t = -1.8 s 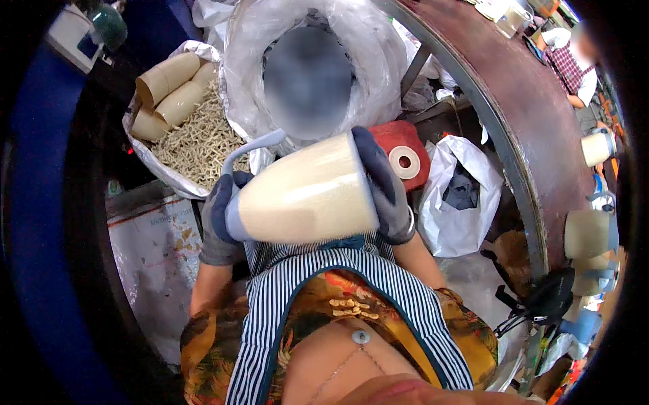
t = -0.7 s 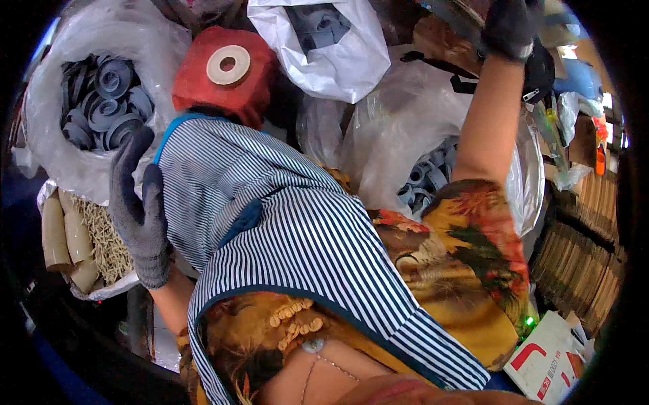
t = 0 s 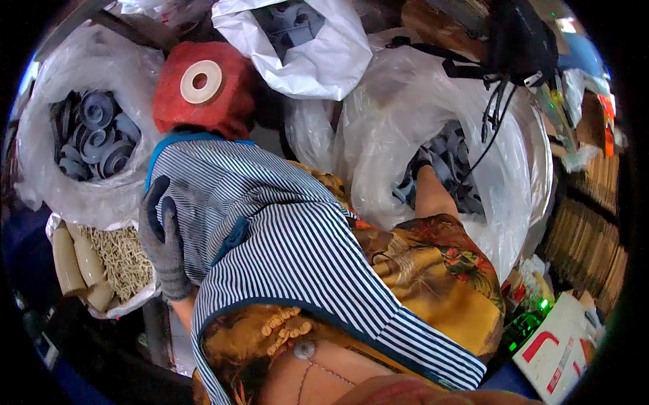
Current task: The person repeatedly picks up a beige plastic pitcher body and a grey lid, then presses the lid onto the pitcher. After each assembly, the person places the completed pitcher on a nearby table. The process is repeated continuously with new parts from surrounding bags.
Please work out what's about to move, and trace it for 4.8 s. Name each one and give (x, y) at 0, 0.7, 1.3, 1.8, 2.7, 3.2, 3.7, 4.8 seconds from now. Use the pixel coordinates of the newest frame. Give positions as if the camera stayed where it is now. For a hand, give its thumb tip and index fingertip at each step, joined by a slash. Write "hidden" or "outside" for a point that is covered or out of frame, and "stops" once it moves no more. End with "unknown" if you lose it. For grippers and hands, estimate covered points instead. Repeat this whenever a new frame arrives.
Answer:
beige plastic pitcher body: hidden hidden hidden hidden (210, 320) (153, 342) (161, 263) (161, 250)
grey pitcher lid with handle: hidden hidden (215, 41) (181, 71) (156, 90) stops
beige plastic sprue: hidden hidden hidden hidden hidden (144, 340) (141, 258) hidden
left hand: (167, 206)/(160, 187) (174, 218)/(158, 201) (173, 295)/(165, 298) (207, 313)/(206, 311) (193, 321)/(207, 343) (178, 339)/(150, 357) (173, 280)/(147, 267) (98, 283)/(98, 267)
right hand: (416, 149)/(422, 155) (415, 100)/(415, 76) (230, 45)/(227, 33) (183, 77)/(176, 50) (165, 129)/(146, 116) (157, 246)/(112, 230) (187, 249)/(132, 220) (192, 254)/(134, 212)

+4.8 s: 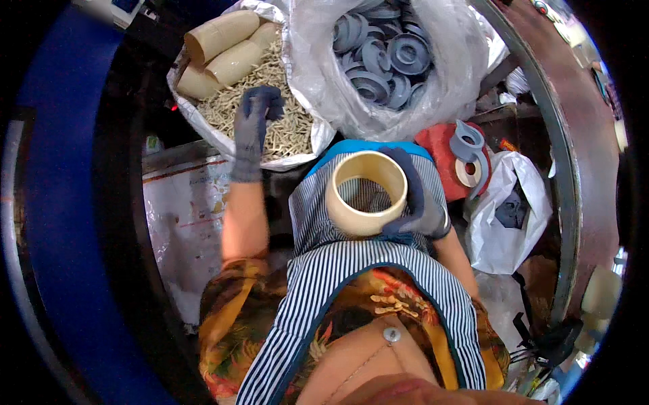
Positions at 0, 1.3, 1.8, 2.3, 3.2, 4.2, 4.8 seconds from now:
beige plastic pitcher body: (365, 195) (373, 206) (373, 208) (371, 209) (466, 155) (453, 130) (306, 135)
grey pitcher lid with handle: (469, 143) (394, 141) (391, 146) (384, 151) (485, 130) (482, 122) (259, 165)
cream ring-shaped disc: (469, 170) (469, 170) (469, 170) (469, 170) (580, 192) (491, 172) hidden
left hand: (259, 97)/(275, 95) (354, 128)/(390, 145) (361, 132)/(388, 146) (382, 161)/(381, 149) (481, 161)/(484, 111) (504, 140)/(500, 122) (253, 155)/(246, 146)
right hand: (385, 235)/(389, 156) (427, 149)/(420, 145) (423, 152)/(417, 149) (412, 158)/(412, 146) (584, 194)/(598, 183) (485, 173)/(502, 163) (371, 66)/(360, 58)

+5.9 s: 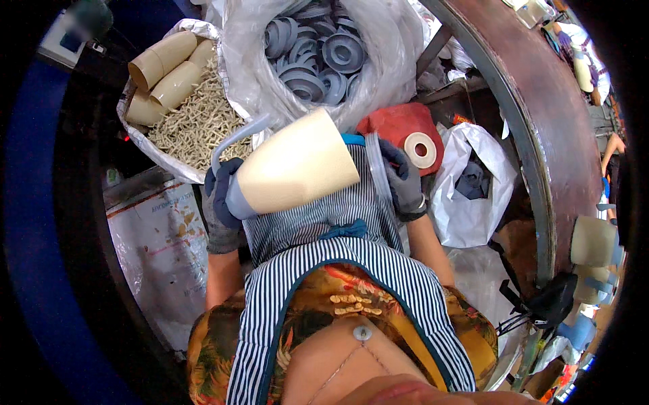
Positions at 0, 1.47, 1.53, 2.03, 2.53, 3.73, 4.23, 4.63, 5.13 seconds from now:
beige plastic pitcher body: (298, 164) (332, 175) (334, 194) (443, 167) hidden hidden hidden hidden hidden
grey pitcher lid with handle: (235, 194) (257, 169) (291, 233) (469, 108) hidden hidden hidden hidden hidden
round grey pitcher base: (378, 167) (391, 174) (384, 196) hidden hidden hidden hidden hidden hidden
clear plastic bag of grey parts: hidden hidden hidden (421, 239) (421, 239) (412, 257) (410, 261) (416, 264) (404, 252)
left hand: (236, 176)/(234, 162) (266, 176)/(263, 151) (286, 227)/(294, 203) (404, 177)/(428, 90) (345, 169)/(351, 132) (322, 178)/(330, 155) (326, 184)/(336, 160) (322, 191)/(331, 167) (284, 170)/(283, 153)
right hand: (379, 166)/(379, 145) (354, 176)/(344, 152) (326, 193)/(311, 168) (475, 177)/(502, 156) (586, 214)/(593, 207) (424, 285)/(427, 284) (424, 279)/(428, 275) (439, 270)/(444, 267) (409, 247)/(414, 246)

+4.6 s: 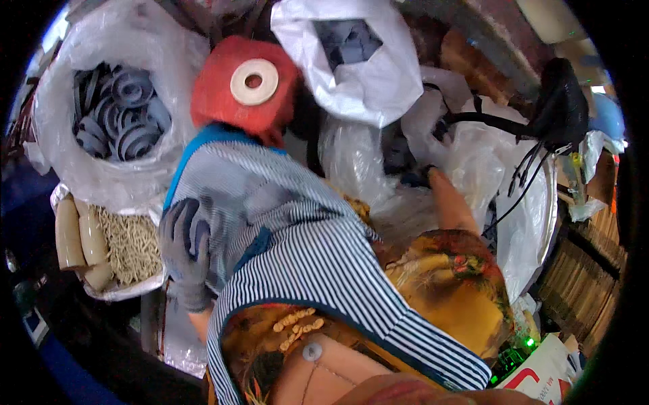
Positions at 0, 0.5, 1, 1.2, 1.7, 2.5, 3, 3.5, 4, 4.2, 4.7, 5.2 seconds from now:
beige plastic pitcher body: hidden hidden hidden hidden hidden (151, 372) (151, 372) (151, 372) (207, 321) (159, 330) (140, 348) (153, 290)
grey pitcher lid with handle: hidden hidden hidden hidden hidden hidden (282, 144) (233, 82) (230, 64) (226, 76) stops
beige plastic sprue: hidden hidden hidden hidden hidden hidden hidden hidden hidden (132, 305) (180, 238) (188, 222)
clear plastic bag of grey parts: (377, 162) (361, 158) (371, 122) (365, 123) (348, 138) (361, 126) (311, 163) stops
white sack of grey parts: (350, 56) (350, 56) (328, 35) stops
left hand: (201, 227)/(188, 202) (174, 234)/(162, 221) (169, 226)/(159, 212) (168, 227)/(157, 210) (177, 236)/(167, 220) (193, 237)/(174, 221) (284, 179)/(212, 116) (152, 194)/(144, 175) (207, 314)/(207, 309) (186, 331)/(179, 320) (194, 289)/(171, 284) (217, 255)/(206, 245)
right hand: (406, 145)/(409, 137) (363, 146)/(368, 141) (342, 78)/(349, 68) (340, 78)/(350, 66) (339, 166)/(338, 150) (389, 141)/(393, 130) (266, 122)/(264, 85) (262, 79)/(253, 65) (257, 42)/(261, 12) (212, 112)/(196, 75) (227, 247)/(154, 207) (234, 251)/(181, 199)

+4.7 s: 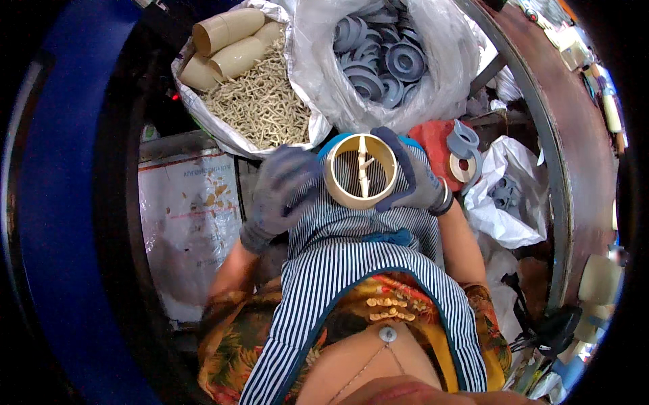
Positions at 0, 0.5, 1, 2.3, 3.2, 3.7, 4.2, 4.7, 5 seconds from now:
cream ring-shaped disc: (462, 166) (462, 166) (462, 166) (462, 166) (462, 166) (467, 160) (581, 177) (499, 94) (543, 158)
beige plastic pitcher body: (360, 172) (378, 170) (356, 153) (370, 183) (370, 189) (417, 145) (463, 141) (462, 147) (458, 142)
grey pitcher lid with handle: (463, 141) (463, 141) (463, 141) (386, 129) (382, 141) (404, 79) (479, 120) (479, 125) (486, 131)
beige plastic sprue: (363, 166) (381, 169) (267, 93) hidden hidden hidden hidden hidden hidden
left hand: (314, 197)/(318, 173) (363, 205)/(371, 192) (263, 73)/(281, 75) (349, 122)/(385, 135) (383, 143)/(379, 134) (393, 109)/(385, 74) (469, 150)/(471, 102) (466, 152)/(468, 101) (506, 123)/(499, 80)
right hand: (379, 211)/(381, 133) (369, 218)/(388, 154) (376, 213)/(384, 135) (423, 129)/(414, 136) (412, 150)/(415, 141) (452, 167)/(471, 152) (593, 190)/(606, 178) (514, 86)/(519, 67) (556, 150)/(559, 142)

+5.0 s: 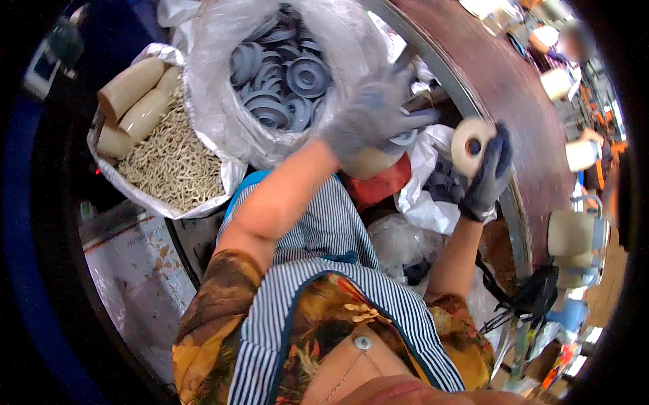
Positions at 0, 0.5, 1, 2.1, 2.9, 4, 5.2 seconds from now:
cream ring-shaped disc: (474, 147) hidden hidden (388, 170) stops
beige plastic pitcher body: (371, 157) (232, 134) (206, 184) (270, 220) (307, 231) (573, 125) hidden
grey pitcher lid with handle: (402, 136) (185, 172) (172, 226) (201, 241) (237, 276) hidden hidden
round grey pitcher base: hidden hidden (288, 104) (336, 210) hidden hidden hidden
left hand: (423, 121)/(408, 75) (187, 171)/(177, 155) (165, 217)/(160, 208) (190, 204)/(208, 203) (232, 286)/(223, 256) (319, 225)/(328, 186) (266, 219)/(268, 191)
right hand: (488, 134)/(491, 122) (361, 158)/(367, 134) (297, 119)/(302, 95) (335, 216)/(329, 184) (311, 213)/(300, 194) (457, 187)/(483, 171) (408, 261)/(412, 265)

